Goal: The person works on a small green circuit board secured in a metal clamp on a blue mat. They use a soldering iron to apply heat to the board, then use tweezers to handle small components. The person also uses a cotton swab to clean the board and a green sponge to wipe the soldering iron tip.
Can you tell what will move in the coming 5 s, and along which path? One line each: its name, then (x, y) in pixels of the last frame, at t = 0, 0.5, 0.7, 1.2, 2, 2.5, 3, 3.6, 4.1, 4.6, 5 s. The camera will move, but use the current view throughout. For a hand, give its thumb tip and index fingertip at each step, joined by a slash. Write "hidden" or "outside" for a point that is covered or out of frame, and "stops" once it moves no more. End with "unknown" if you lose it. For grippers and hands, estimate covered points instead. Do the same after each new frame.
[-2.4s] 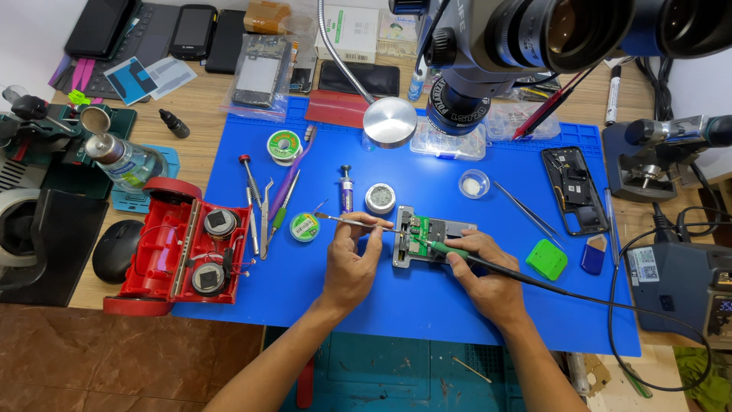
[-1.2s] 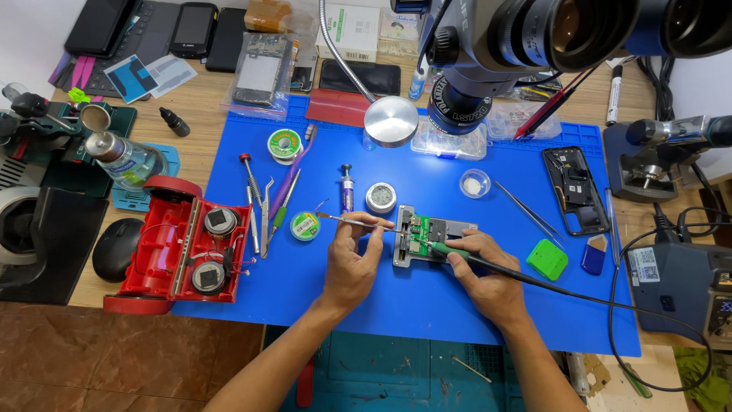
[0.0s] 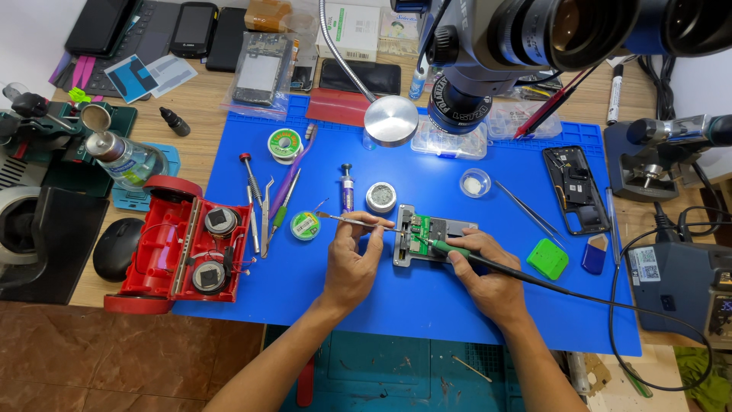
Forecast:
green-handled soldering iron: (452, 248) (452, 248) (455, 248) (560, 307) outside outside outside hidden hidden hidden hidden
thin metal spatula tool: (359, 222) (359, 222) (359, 222) (361, 219) (349, 224) (355, 226) (352, 224) (356, 288) (368, 371) (320, 352) (323, 356)
left hand: (381, 228)/(379, 225) (381, 228)/(379, 225) (380, 228)/(378, 225) (380, 225)/(377, 219) (374, 228)/(369, 223) (378, 231)/(374, 224) (349, 222)/(368, 219) (372, 277)/(371, 260) (373, 377)/(380, 379) (324, 363)/(339, 361) (394, 265)/(404, 249)
right hand: (453, 251)/(450, 241) (453, 251)/(451, 242) (456, 249)/(454, 240) (565, 312)/(549, 305) outside outside outside (531, 276)/(527, 296) (493, 290)/(492, 304) (489, 285)/(492, 299) (548, 235)/(545, 229)

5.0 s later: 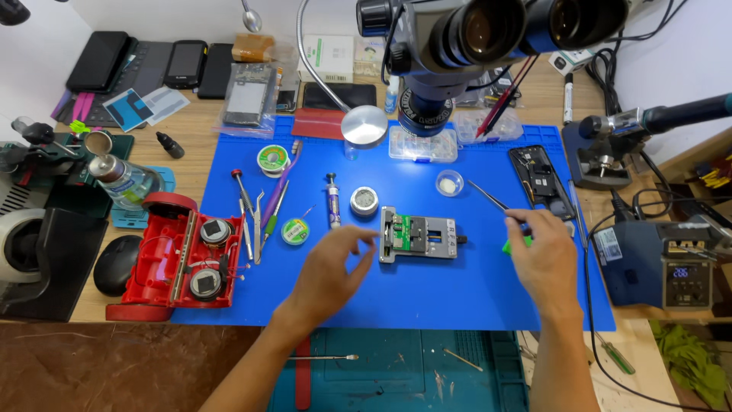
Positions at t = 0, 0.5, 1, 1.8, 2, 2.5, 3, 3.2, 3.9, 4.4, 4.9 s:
wooden cotton swab: (463, 359) (463, 359) (462, 355) (438, 215) (431, 228) (417, 229) (416, 231) (416, 232) (410, 233) stops
small clear plastic bottle: (351, 151) (351, 151) (351, 151) (346, 165) (370, 223) (367, 231) (368, 231) (368, 231) (366, 223) stops
left hand: (373, 253)/(381, 238) (312, 167)/(323, 155) (288, 162)/(291, 148) (357, 170)/(340, 165) (375, 230)/(375, 207) (364, 235)/(375, 220) (356, 234)/(375, 221) (357, 232)/(377, 220) (359, 228)/(372, 213) (365, 228)/(366, 207) (367, 229)/(364, 207)
right hand: (510, 218)/(508, 213) (445, 297)/(441, 302) (473, 366)/(485, 370) (437, 231)/(432, 217) (432, 229)/(427, 222) (420, 230)/(418, 224) (415, 232)/(414, 226) (415, 233)/(414, 227) (409, 233)/(409, 230) stops

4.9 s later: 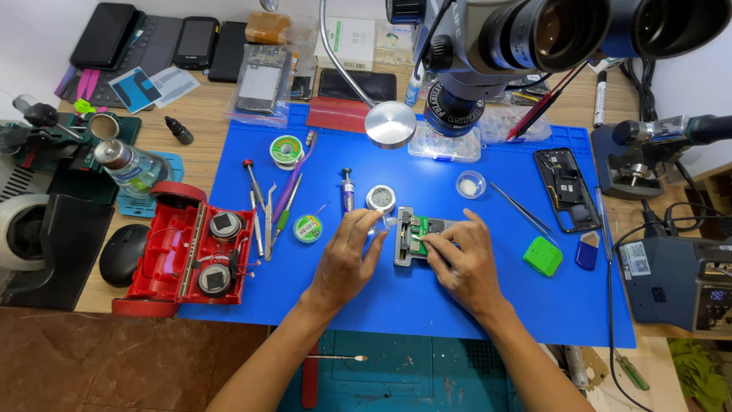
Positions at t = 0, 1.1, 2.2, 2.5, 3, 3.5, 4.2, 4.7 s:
metal clamp with green circuit board: (435, 239) (435, 239) (460, 221) (468, 212) (465, 212) stops
wooden cotton swab: (428, 239) (427, 237) (397, 351) stops
right hand: (425, 239)/(424, 238) (426, 239)/(423, 236) (453, 242)/(481, 217) (459, 235)/(493, 234) (456, 236)/(494, 242) (456, 236)/(491, 246) stops

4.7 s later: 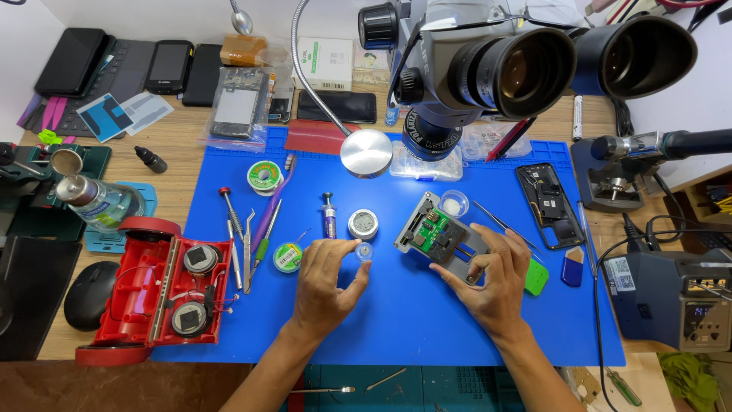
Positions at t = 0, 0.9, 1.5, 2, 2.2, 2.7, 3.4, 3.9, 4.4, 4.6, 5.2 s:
metal clamp with green circuit board: (443, 238) (441, 240) (440, 240) (436, 243) (428, 248) (415, 263) (412, 263) (412, 264) (414, 265) (416, 266) (404, 269)
small clear plastic bottle: (364, 251) (364, 251) (364, 251) (362, 251) (358, 250) (356, 255) (353, 271) stops
left hand: (368, 262)/(360, 244) (368, 262)/(361, 244) (368, 262)/(361, 244) (369, 262)/(359, 243) (361, 259)/(352, 246) (364, 263)/(352, 248) (197, 211)/(200, 211) (206, 212)/(204, 215) (235, 231)/(228, 222) (234, 232)/(226, 220) (235, 239)/(239, 239)
right hand: (438, 262)/(474, 275) (436, 265)/(474, 278) (435, 264)/(472, 280) (431, 267)/(473, 277) (429, 278)/(469, 273) (424, 290)/(424, 245) (426, 291)/(429, 241) (422, 287)/(423, 239) (417, 285)/(422, 239) (417, 285)/(422, 240) (419, 287)/(414, 239)

